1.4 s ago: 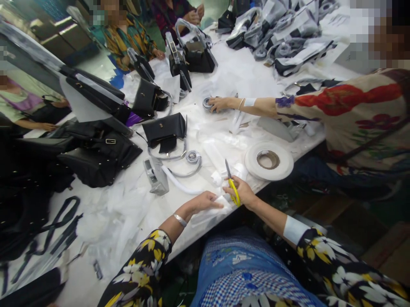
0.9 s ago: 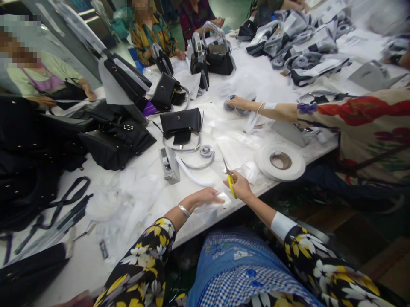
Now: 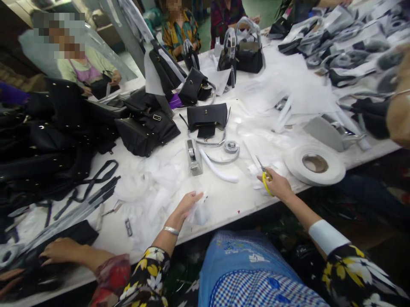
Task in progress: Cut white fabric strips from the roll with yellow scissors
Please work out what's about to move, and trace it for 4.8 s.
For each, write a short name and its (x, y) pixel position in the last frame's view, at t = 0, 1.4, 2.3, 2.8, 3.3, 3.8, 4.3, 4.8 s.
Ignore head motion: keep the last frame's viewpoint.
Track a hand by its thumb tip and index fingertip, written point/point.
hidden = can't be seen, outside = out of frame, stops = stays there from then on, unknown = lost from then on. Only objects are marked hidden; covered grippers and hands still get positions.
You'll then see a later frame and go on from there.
yellow scissors: (264, 177) (244, 191) (237, 194) (255, 203) (344, 222) (370, 211) (381, 207) (402, 202)
small folded white fabric pieces: (201, 211) (188, 200) (185, 201) (185, 201) hidden hidden hidden hidden
left hand: (207, 194)/(205, 198) (187, 192)/(179, 186) (181, 187)/(180, 187) (178, 188)/(177, 185) (288, 188)/(289, 182) (316, 188)/(321, 173) (321, 187)/(324, 174) (320, 188)/(323, 175)
right hand: (258, 177)/(262, 170) (238, 191)/(240, 181) (233, 194)/(233, 186) (249, 198)/(245, 196) (336, 211)/(324, 212) (357, 200)/(350, 209) (358, 192)/(356, 207) (377, 189)/(377, 207)

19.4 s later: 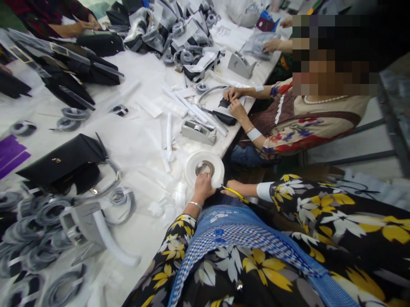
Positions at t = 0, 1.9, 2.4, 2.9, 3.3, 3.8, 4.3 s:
yellow scissors: hidden hidden hidden (234, 207) (257, 211) (171, 177) (157, 181)
left hand: (213, 187)/(211, 178) (214, 188)/(213, 179) (216, 187)/(213, 179) (215, 184)/(211, 175) (215, 185)/(212, 177) (213, 177)/(212, 175) unknown

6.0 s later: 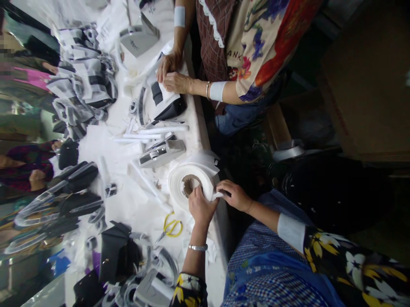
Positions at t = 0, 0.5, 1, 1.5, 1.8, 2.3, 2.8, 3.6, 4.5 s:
white fabric roll: (191, 185) (191, 185) (194, 182) (197, 169) stops
bundle of long white fabric strips: (216, 194) (217, 194) (216, 194) (209, 220) (199, 230) (194, 240) (127, 255) outside outside
left hand: (216, 195)/(203, 186) (216, 195)/(203, 187) (217, 197)/(204, 188) (197, 229)/(196, 218) (196, 238)/(210, 222) (177, 226)/(181, 225) (121, 270)/(139, 267) outside outside
right hand: (220, 193)/(217, 194) (220, 193)/(214, 194) (218, 194)/(215, 194) (219, 214)/(222, 212) (210, 237)/(219, 230) (205, 253)/(212, 243) (136, 210)/(140, 230) outside outside/(146, 299)

